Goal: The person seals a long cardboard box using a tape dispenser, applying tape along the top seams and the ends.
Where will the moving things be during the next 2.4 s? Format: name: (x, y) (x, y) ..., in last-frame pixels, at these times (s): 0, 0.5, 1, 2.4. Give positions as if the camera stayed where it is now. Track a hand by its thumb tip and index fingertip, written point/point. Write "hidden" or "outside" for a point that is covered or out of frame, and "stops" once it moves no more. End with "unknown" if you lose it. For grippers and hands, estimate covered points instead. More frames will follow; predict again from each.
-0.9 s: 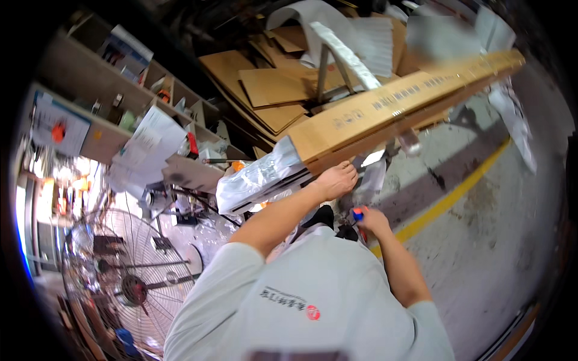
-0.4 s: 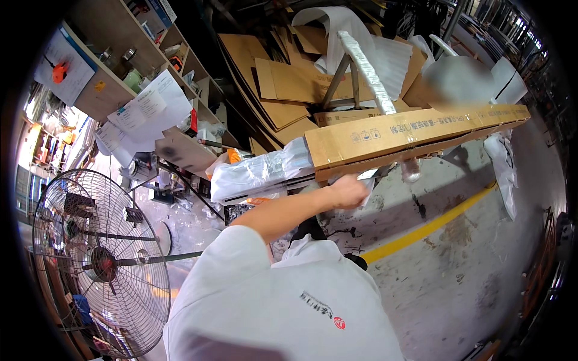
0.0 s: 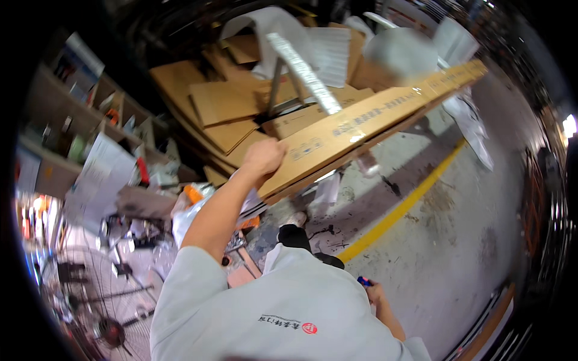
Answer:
blue and orange tape dispenser: (366, 284) (359, 291) (364, 293) (473, 197)
left hand: (285, 150)/(275, 155) (348, 125)/(335, 121) (408, 88)/(396, 85) (462, 66)/(456, 63)
right hand: (362, 289)/(365, 282) (356, 285)/(363, 284) (361, 287)/(365, 288) (472, 193)/(471, 199)

